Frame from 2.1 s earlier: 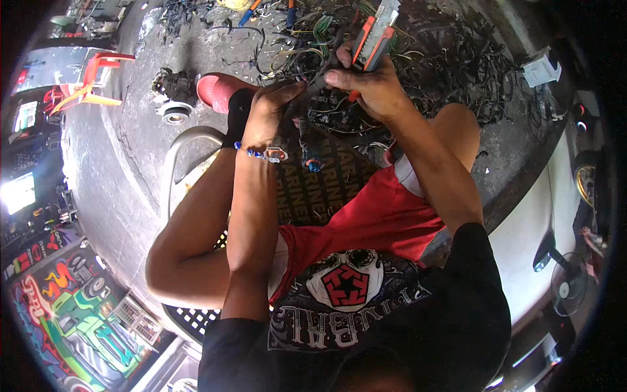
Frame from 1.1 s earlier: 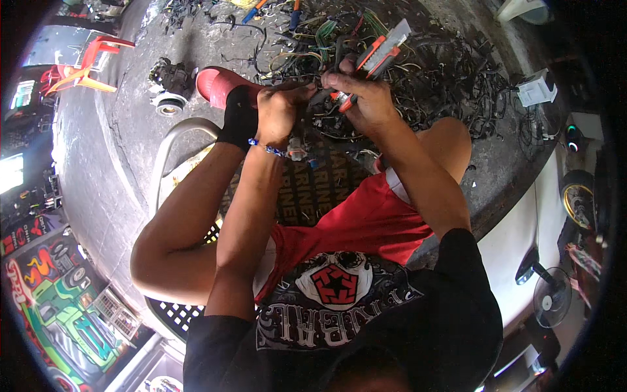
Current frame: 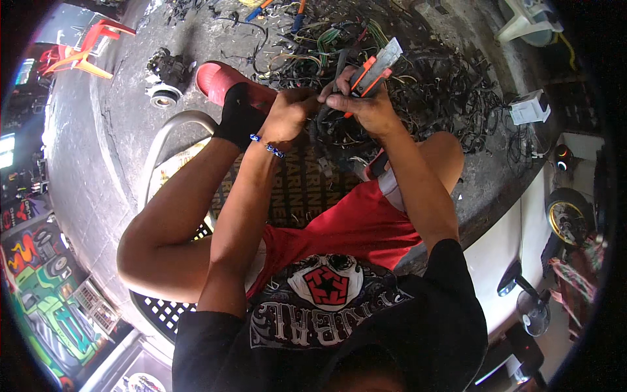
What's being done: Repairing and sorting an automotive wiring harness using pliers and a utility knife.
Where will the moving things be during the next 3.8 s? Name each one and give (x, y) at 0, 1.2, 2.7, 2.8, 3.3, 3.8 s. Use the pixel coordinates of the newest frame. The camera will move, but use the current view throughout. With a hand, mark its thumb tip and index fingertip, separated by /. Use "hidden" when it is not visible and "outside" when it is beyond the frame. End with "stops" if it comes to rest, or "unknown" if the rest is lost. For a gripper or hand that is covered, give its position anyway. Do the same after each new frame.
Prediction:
orange and black utility knife: (372, 71) (382, 57) (368, 56) (365, 56) (367, 54) (435, 62)
green and multicolored wire bundle: (328, 73) (336, 70) (312, 54) (322, 58) (319, 61) (306, 47)
left hand: (320, 101)/(323, 104) (334, 104)/(333, 94) (253, 61)/(278, 68) (273, 65)/(295, 73) (236, 61)/(237, 65) (141, 64)/(155, 53)
right hand: (329, 101)/(350, 93) (345, 82)/(357, 63) (335, 78)/(344, 69) (325, 76)/(336, 67) (345, 80)/(345, 70) (412, 103)/(412, 88)

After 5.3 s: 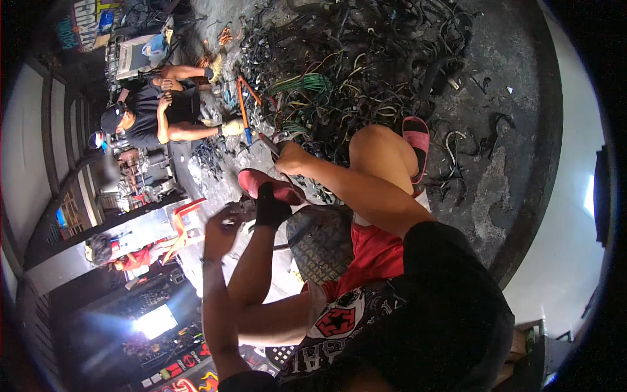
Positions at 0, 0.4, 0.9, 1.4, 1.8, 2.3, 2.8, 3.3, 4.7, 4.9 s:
orange and black utility knife: (271, 146) (278, 137) (289, 138) (352, 66) (383, 76) (390, 79) (396, 93) (387, 102) (383, 98) (385, 103)
green and multicolored wire bundle: (299, 93) (303, 92) (311, 98) (296, 116) (232, 135) (184, 225) (208, 207) (243, 209) (263, 169) (263, 169)
left hand: (244, 221)/(239, 207) (250, 150)/(229, 139) (287, 118)/(266, 107) (266, 141)/(260, 139) (162, 181)/(166, 184) (103, 260)/(102, 257) (160, 238)/(164, 241) (208, 242)/(206, 239) (283, 263)/(285, 267) (285, 272)/(285, 275)
right hand: (278, 166)/(284, 163) (291, 155)/(291, 151) (303, 152)/(298, 141) (349, 80)/(353, 68) (372, 95)/(379, 80) (380, 90)/(386, 77) (388, 110)/(389, 87) (383, 109)/(378, 93) (378, 114)/(385, 100) (380, 119)/(385, 103)

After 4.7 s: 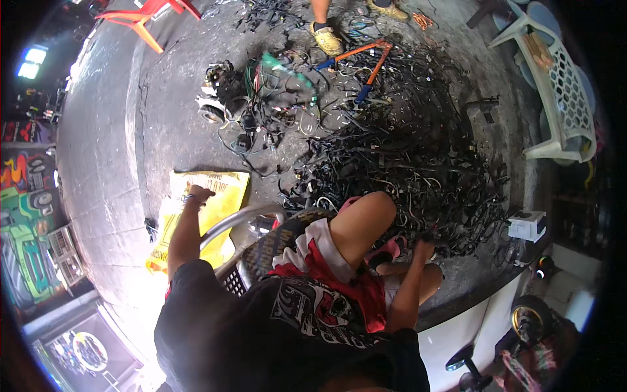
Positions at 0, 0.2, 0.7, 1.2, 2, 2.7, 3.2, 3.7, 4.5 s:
orange and black utility knife: (431, 233) (427, 234) (454, 281) (451, 278) (445, 213) (473, 235) (477, 226) (480, 220) (482, 237)
thick black wrapped wiring harness: (451, 186) (451, 186) (451, 186) (451, 186) (451, 186) (451, 186) (451, 186) (451, 186) (442, 211)
short black sleeve piece: hidden hidden hidden hidden hidden (471, 255) (470, 263) (478, 235) hidden
left hand: (210, 189)/(203, 189) (198, 195)/(192, 194) (217, 186)/(214, 191) (201, 167)/(198, 163) (164, 175)/(158, 174) (424, 179)/(423, 171) (421, 243)/(429, 227) (440, 208)/(443, 194) (413, 240)/(416, 237)
right hand: (420, 233)/(427, 231) (416, 234)/(424, 230) (443, 284)/(447, 277) (437, 280)/(449, 271) (433, 217)/(435, 214) (468, 228)/(468, 229) (472, 231)/(469, 231) (473, 225)/(471, 224) (473, 242)/(474, 243)

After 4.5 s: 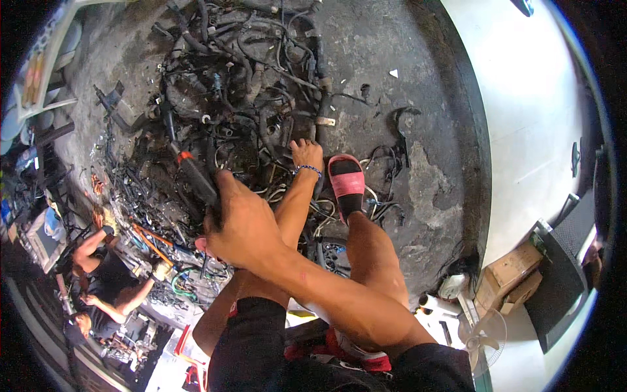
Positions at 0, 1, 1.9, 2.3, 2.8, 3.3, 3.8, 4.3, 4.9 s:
orange and black utility knife: (198, 178) (257, 119) (191, 205) (272, 123) (298, 103) (274, 128) (361, 217) (531, 305) (548, 305)
thick black wrapped wiring harness: (269, 83) (218, 181) (189, 149) (131, 201) (84, 172) (187, 173) (176, 162) (46, 213) (166, 157)
left hand: (313, 154)/(310, 146) (251, 302)/(227, 279) (173, 183)/(153, 189) (61, 294)/(63, 282) unknown
right hand: (214, 217)/(223, 178) (232, 129)/(237, 126) (179, 249)/(180, 228) (235, 164)/(248, 147) (270, 135)/(285, 129) (259, 156)/(274, 150) (337, 226)/(353, 210) (517, 318)/(521, 308) (528, 319)/(532, 312)

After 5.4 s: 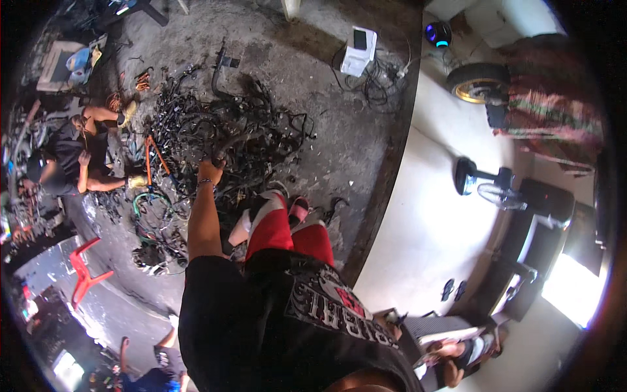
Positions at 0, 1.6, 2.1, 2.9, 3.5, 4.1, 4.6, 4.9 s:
orange and black utility knife: (401, 319) (449, 112) (435, 97) (401, 67) (292, 107) (261, 271) (269, 284) (269, 284)
thick black wrapped wiring harness: (240, 137) (265, 148) (221, 131) (235, 142) stops
left hand: (224, 163)/(214, 160) (301, 146)/(300, 153) (199, 128)/(198, 134) (349, 218)/(345, 218) (334, 169)/(336, 174) (389, 207)/(392, 205) (301, 307)/(303, 322) (289, 309)/(293, 323)
right hand: (375, 302)/(382, 300) (455, 123)/(456, 120) (449, 112)/(451, 113) (409, 78)/(413, 78) (306, 103)/(305, 104) (270, 262)/(265, 256) (284, 239)/(282, 236) (305, 147)/(303, 140)

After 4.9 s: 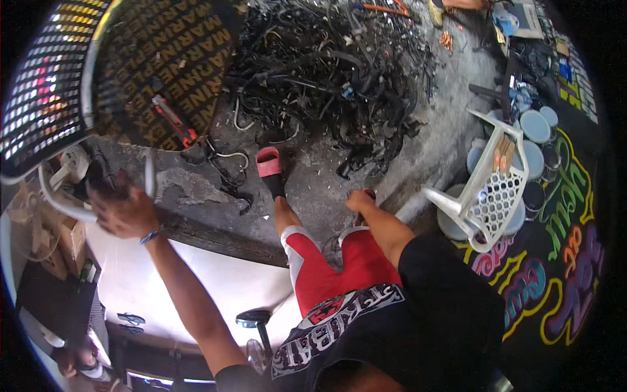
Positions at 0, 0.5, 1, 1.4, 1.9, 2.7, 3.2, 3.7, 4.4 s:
thick black wrapped wiring harness: (348, 103) (348, 103) (333, 102) (338, 109) (339, 106) (414, 142) (575, 205) hidden (449, 172)
left hand: (120, 173)/(87, 186) (83, 197)/(61, 211) (156, 164)/(140, 149) (362, 119)/(346, 104) (363, 134)/(354, 131) (431, 223)/(424, 212) unknown
right hand: (345, 202)/(348, 198) (375, 130)/(392, 117) (370, 126)/(373, 119) (361, 165)/(364, 158) (367, 161)/(370, 150) (460, 201)/(462, 191) (575, 257)/(578, 254) (591, 232)/(592, 230) (486, 214)/(491, 209)

